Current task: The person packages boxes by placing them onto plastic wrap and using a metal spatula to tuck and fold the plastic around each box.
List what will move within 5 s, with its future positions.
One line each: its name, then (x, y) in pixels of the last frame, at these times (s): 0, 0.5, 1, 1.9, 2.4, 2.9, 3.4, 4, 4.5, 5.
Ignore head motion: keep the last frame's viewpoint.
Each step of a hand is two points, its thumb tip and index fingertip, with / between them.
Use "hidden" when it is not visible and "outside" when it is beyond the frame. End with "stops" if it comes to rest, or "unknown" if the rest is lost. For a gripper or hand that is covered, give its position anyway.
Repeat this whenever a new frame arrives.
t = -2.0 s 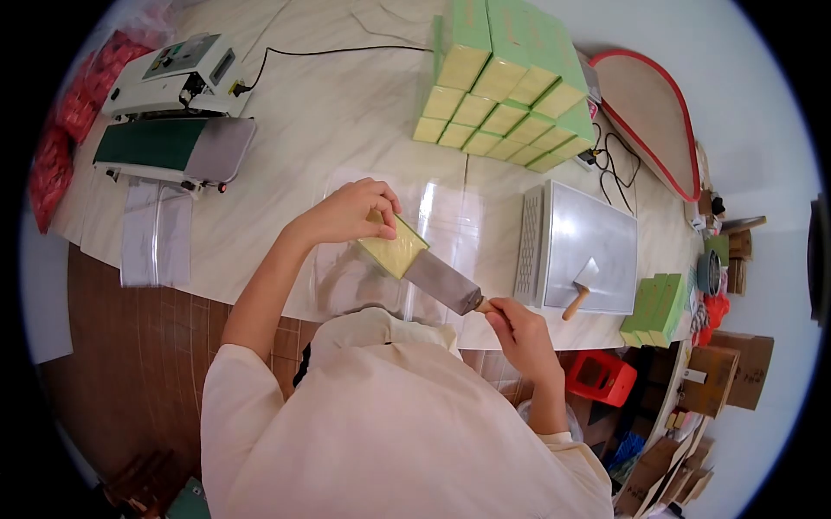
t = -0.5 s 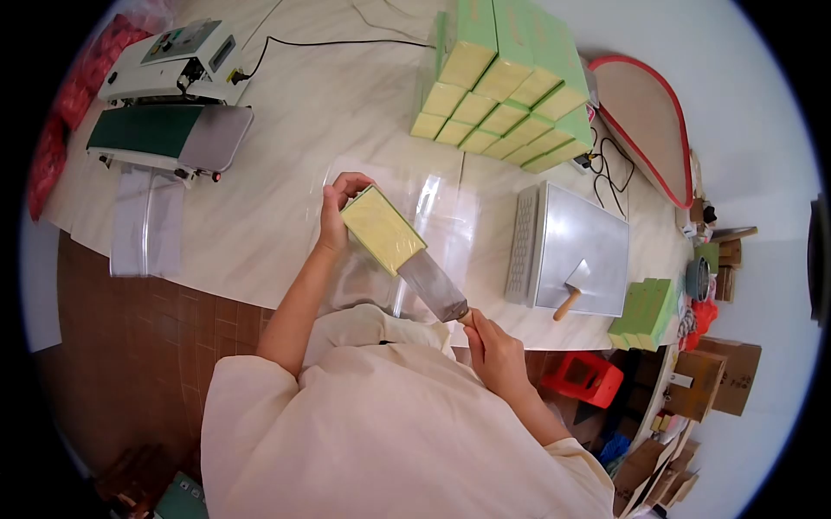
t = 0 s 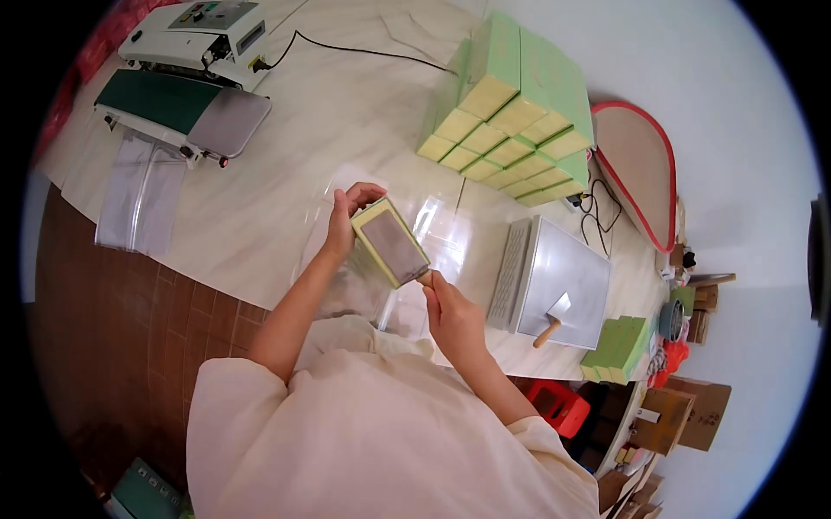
green box with yellow ends: (387, 244) (389, 246) (387, 243) (381, 241) (380, 236) (405, 229) (618, 181) (594, 135) stops
metal spatula with wooden handle: (399, 252) (401, 253) (400, 244) (535, 261) (551, 291) (548, 297) stops
left hand: (335, 188)/(380, 192) (340, 187)/(377, 192) (335, 186)/(369, 195) (335, 188)/(366, 190) (341, 182)/(370, 187) (380, 175)/(401, 168) (366, 230)/(371, 234) (363, 245)/(369, 249) (417, 277)/(418, 283) (464, 286)/(466, 288)
right hand: (427, 291)/(432, 272) (427, 293)/(432, 273) (425, 282)/(430, 265) (544, 288)/(540, 286) (535, 300)/(554, 297) (406, 267)/(430, 247) (620, 193)/(645, 195) (618, 152)/(617, 148) (592, 350)/(606, 349) (619, 359)/(634, 374)

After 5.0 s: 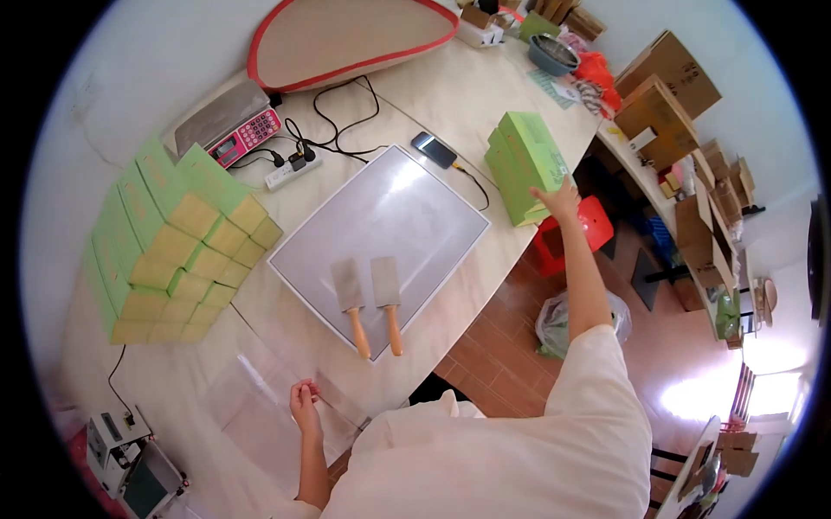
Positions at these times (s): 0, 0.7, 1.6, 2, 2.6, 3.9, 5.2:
green box with yellow ends: (539, 153) (530, 149) (282, 434) (303, 423) (294, 446) (252, 419) (266, 423)
clear plastic wrap sheet: (270, 402) (270, 402) (270, 402) (268, 418) (272, 414) (279, 425) (263, 443)
left hand: (304, 384)/(309, 380) (305, 358)/(310, 353) (259, 442)/(269, 418) (284, 422)/(260, 411) (290, 421)/(261, 409) (257, 446)/(238, 443) (222, 410)/(207, 394)
right hand: (528, 192)/(566, 173) (522, 161)/(547, 140) (317, 462)/(288, 411) (319, 444)/(321, 403) (310, 468)/(312, 436) (271, 449)/(253, 425) (299, 474)/(305, 473)

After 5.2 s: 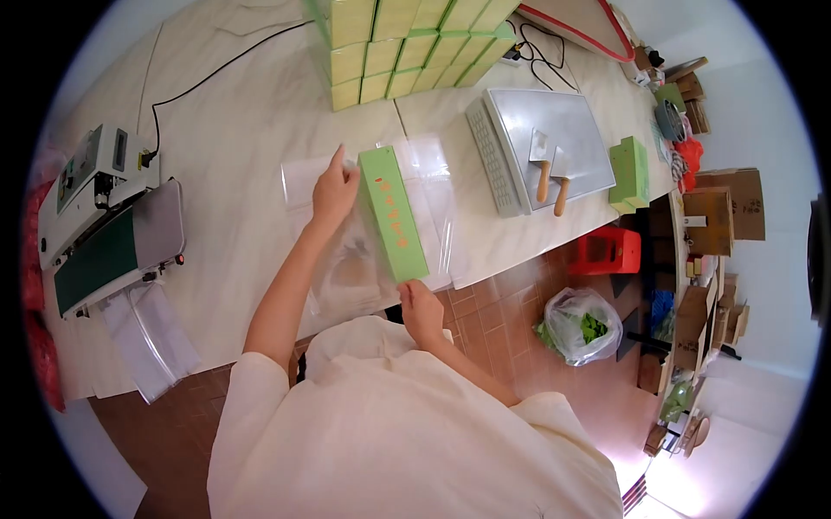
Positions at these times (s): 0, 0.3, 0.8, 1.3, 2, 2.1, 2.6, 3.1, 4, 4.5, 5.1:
green box with yellow ends: (392, 214) (392, 214) (387, 200) (430, 205) (414, 226) (414, 230) (417, 236) (416, 236) (399, 221) stops
clear plastic wrap sheet: (377, 234) (381, 231) (367, 227) (367, 227) (380, 213) (380, 214) (384, 209) (393, 206) (413, 224) stops
left hand: (355, 172)/(339, 149) (369, 188)/(342, 164) (384, 208)/(359, 202) (362, 229)/(370, 230) (293, 233)/(312, 227) (303, 231)/(317, 230) (342, 185)/(343, 190) (377, 208)/(376, 208) (385, 226)/(384, 209) (391, 246)/(390, 215) (390, 245)/(389, 214)
right hand: (400, 287)/(402, 291) (421, 279)/(421, 289) (377, 240)/(392, 199) (440, 220)/(457, 182) (440, 230)/(405, 230) (437, 233)/(404, 235) (441, 241)/(411, 240) (438, 242)/(409, 238) (425, 228)/(407, 200) (430, 233)/(418, 209) (456, 194)/(446, 179)

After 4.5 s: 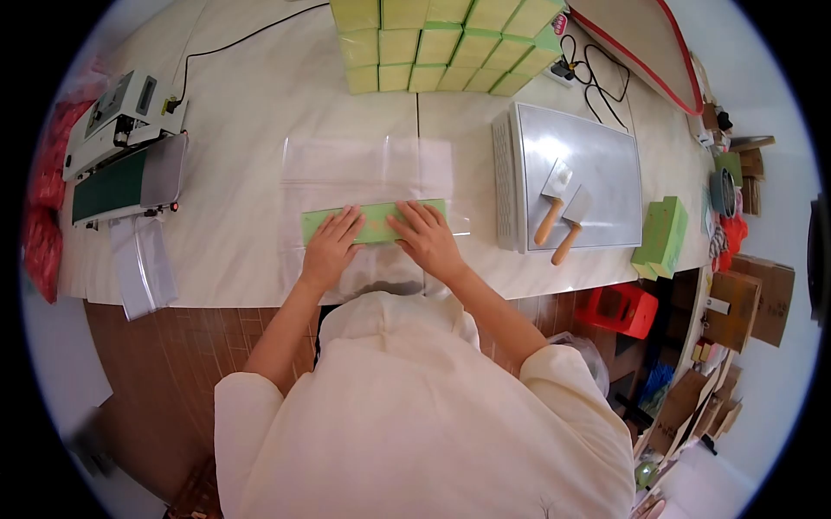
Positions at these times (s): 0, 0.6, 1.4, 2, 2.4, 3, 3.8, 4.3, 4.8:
left hand: (358, 247)/(363, 216) (358, 246)/(361, 215) (357, 252)/(361, 221) (352, 253)/(360, 228) (354, 254)/(360, 228) (355, 257)/(350, 241) (355, 256)/(348, 247) (367, 279)/(355, 242) (382, 276)/(365, 241)
right hand: (402, 245)/(390, 217) (440, 211)/(429, 193) (408, 237)/(400, 229) (449, 262)/(463, 234) (441, 252)/(454, 239) (463, 242)/(470, 235) (442, 296)/(438, 274) (451, 262)/(457, 261) (456, 247)/(460, 241)

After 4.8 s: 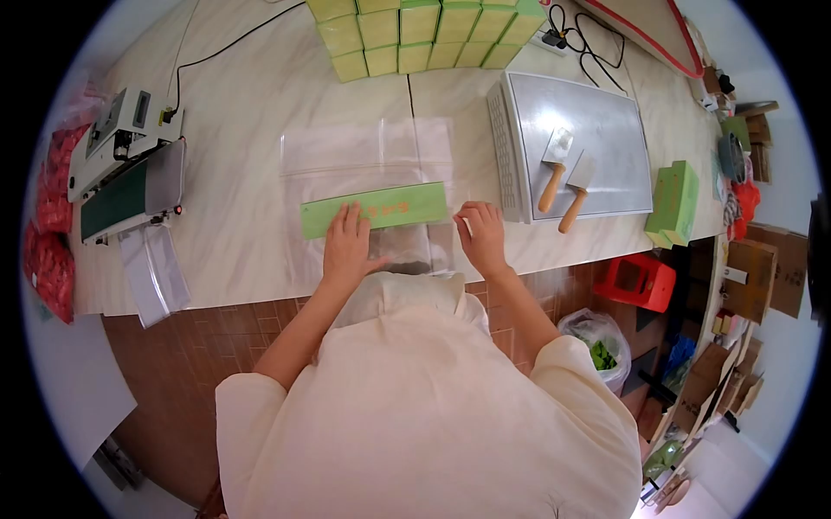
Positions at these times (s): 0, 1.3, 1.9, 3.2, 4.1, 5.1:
clear plastic wrap sheet: (377, 226) (372, 220) (376, 212) stops
left hand: (385, 257)/(364, 222) (328, 239)/(324, 234) (324, 227)/(320, 224) (291, 231)/(284, 214) (319, 230)/(310, 226) (318, 220)/(310, 218)
right hand: (457, 221)/(461, 214) (423, 228)/(422, 224) (394, 223)/(395, 200) (379, 215)/(383, 209) (429, 217)/(431, 212) (427, 209)/(433, 206)

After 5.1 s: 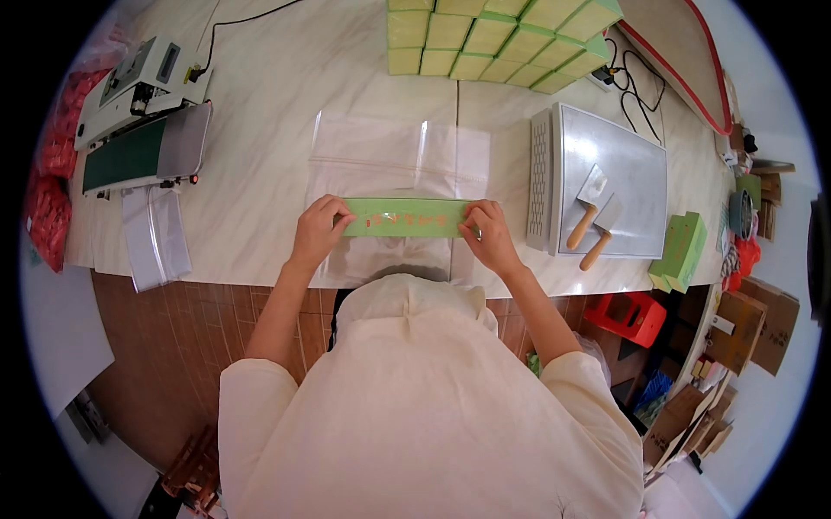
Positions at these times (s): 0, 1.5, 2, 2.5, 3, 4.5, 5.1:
left hand: (352, 219)/(343, 216) (359, 217)/(361, 196) (362, 213)/(360, 196) (359, 213)/(359, 197) (361, 213)/(359, 196) (347, 229)/(344, 223) (349, 222)/(342, 220)
right hand: (464, 227)/(472, 226) (382, 233)/(373, 207) (489, 210)/(505, 202) (482, 212)/(481, 217) (493, 210)/(505, 204) (469, 235)/(472, 232) (470, 221)/(476, 219)

